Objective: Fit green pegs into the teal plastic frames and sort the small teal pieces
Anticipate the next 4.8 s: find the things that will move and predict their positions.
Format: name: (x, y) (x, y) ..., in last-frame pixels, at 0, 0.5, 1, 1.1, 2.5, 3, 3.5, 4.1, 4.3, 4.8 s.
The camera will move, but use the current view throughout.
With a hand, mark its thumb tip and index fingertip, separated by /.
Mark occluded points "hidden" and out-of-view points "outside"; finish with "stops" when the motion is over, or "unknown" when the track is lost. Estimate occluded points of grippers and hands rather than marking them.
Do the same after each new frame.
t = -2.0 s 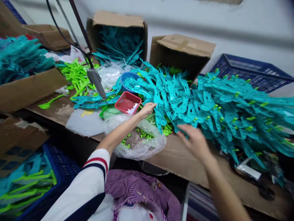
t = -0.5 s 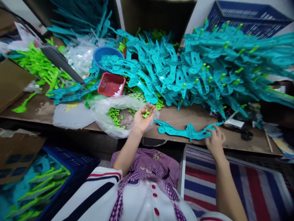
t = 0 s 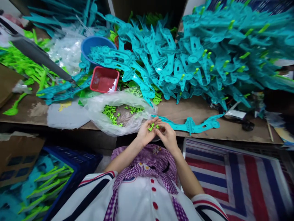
teal plastic frame: (190, 126) (190, 126) (189, 126) (190, 125) (194, 125) (182, 129) (183, 128) (183, 127) (183, 127) (186, 136)
handful of small green pegs: (152, 127) hidden hidden hidden (154, 120) hidden hidden hidden hidden (181, 124)
left hand: (153, 121)/(158, 118) (164, 129)/(164, 129) (162, 124)/(159, 115) (161, 125)/(159, 115) (152, 114)/(157, 117) (191, 134)/(191, 122) (188, 135)/(189, 122) (188, 135)/(189, 123) (188, 134)/(189, 123) (184, 151)/(190, 130)
right hand: (157, 130)/(158, 127) (163, 131)/(162, 130) (165, 119)/(163, 118) (164, 119)/(161, 119) (168, 122)/(164, 121) (223, 125)/(220, 124) (216, 121)/(213, 122) (212, 120)/(210, 121) (209, 119)/(207, 121) (191, 145)/(190, 130)

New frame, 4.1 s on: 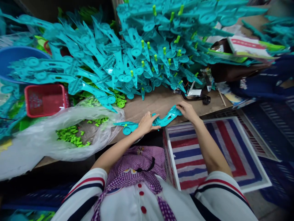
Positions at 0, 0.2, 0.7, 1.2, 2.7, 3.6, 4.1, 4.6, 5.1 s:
teal plastic frame: (155, 122) (155, 122) (156, 131) (190, 61) hidden hidden hidden hidden hidden
teal plastic frame: hidden hidden hidden hidden (104, 67) (127, 100) (157, 120) (148, 119) (148, 119)
handful of small green pegs: hidden hidden (149, 121) hidden hidden hidden hidden (87, 128) (84, 137)
left hand: (160, 128)/(159, 115) (160, 127)/(159, 115) (158, 146)/(159, 123) unknown
right hand: (176, 107)/(175, 108) (173, 107)/(173, 108) (163, 137)/(157, 124) (197, 94)/(215, 71) (102, 60)/(112, 59) (129, 133)/(131, 134) (150, 128)/(152, 130) (104, 137)/(107, 134) (72, 130)/(75, 130)

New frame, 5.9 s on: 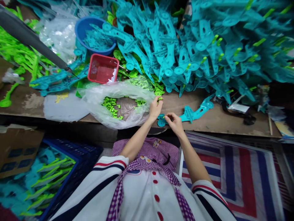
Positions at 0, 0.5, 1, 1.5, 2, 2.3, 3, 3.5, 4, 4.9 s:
teal plastic frame: (187, 115) (188, 113) (189, 113) (194, 114) (186, 116) (183, 120) (183, 120) (183, 121) (195, 131) outside
handful of small green pegs: (160, 99) (159, 100) (160, 101) (170, 106) hidden hidden hidden hidden (161, 137) (132, 135)
left hand: (160, 101)/(163, 99) (160, 103)/(163, 102) (160, 103)/(163, 101) (173, 106)/(177, 98) (186, 116)/(189, 114) (179, 121)/(184, 118) (179, 122)/(184, 118) (179, 120)/(185, 116) (155, 129)/(175, 124) (135, 128)/(135, 132)
right hand: (164, 116)/(164, 116) (161, 116)/(160, 116) (159, 116)/(157, 116) (174, 103)/(173, 101) (216, 109)/(214, 109) (211, 106)/(208, 104) (207, 106)/(202, 104) (201, 115)/(197, 105) (208, 139)/(208, 131) outside

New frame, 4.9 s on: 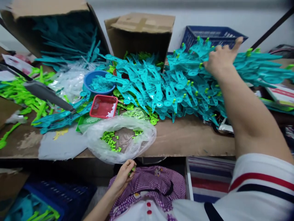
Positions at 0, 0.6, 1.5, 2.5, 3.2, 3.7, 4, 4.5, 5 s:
teal plastic frame: hidden (152, 89) hidden (191, 149) (188, 143) (188, 142) (189, 145) (193, 146) (193, 144)
handful of small green pegs: (132, 171) (128, 142) (152, 143) (153, 139) hidden hidden hidden (163, 135) hidden
left hand: (135, 162)/(135, 165) (129, 135)/(130, 138) (156, 141)/(153, 140) (163, 137)/(161, 135) (157, 145)/(156, 141) (157, 144)/(156, 141) (157, 144)/(156, 140) (163, 129)/(166, 123) (191, 141)/(189, 137)
right hand: (204, 51)/(216, 63) (153, 90)/(160, 80) unknown

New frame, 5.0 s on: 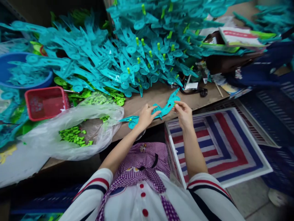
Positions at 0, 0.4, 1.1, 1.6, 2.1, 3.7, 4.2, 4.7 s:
teal plastic frame: (156, 112) (157, 115) (156, 116) (156, 115) (155, 116) outside hidden hidden
teal plastic frame: hidden hidden hidden hidden hidden hidden (84, 64) (156, 117)
handful of small green pegs: hidden hidden hidden hidden (140, 116) hidden hidden (95, 144)
left hand: (158, 111)/(157, 107) (156, 121)/(155, 114) (157, 121)/(155, 114) (156, 121)/(155, 114) (148, 119)/(150, 117) (92, 145)/(102, 141) (76, 130)/(82, 125) (94, 142)/(99, 138)
right hand: (174, 103)/(173, 101) (178, 95)/(178, 97) (173, 98)/(171, 98) (172, 98)/(170, 99) (162, 122)/(155, 110) outside (87, 70)/(91, 54) (166, 124)/(161, 117)

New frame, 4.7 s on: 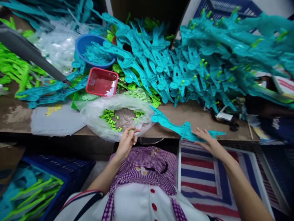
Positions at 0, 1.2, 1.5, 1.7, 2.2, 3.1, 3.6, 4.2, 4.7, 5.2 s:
teal plastic frame: (185, 131) (189, 133) (188, 132) (188, 131) (185, 132) (186, 130) (192, 131) (184, 130) stops
handful of small green pegs: (132, 133) hidden hidden hidden hidden hidden (166, 126) hidden hidden hidden
left hand: (135, 131)/(135, 129) (163, 132)/(163, 130) (162, 120)/(162, 112) (158, 127)/(159, 117) (157, 128)/(159, 118) (159, 123)/(156, 115) (165, 116)/(172, 111) (185, 135)/(187, 129) stops
right hand: (195, 141)/(190, 133) (163, 130)/(159, 126) (175, 124)/(176, 123) (167, 126)/(168, 124) (160, 121)/(158, 120) (161, 124)/(159, 117) (167, 129)/(164, 125) (213, 124)/(210, 124) stops

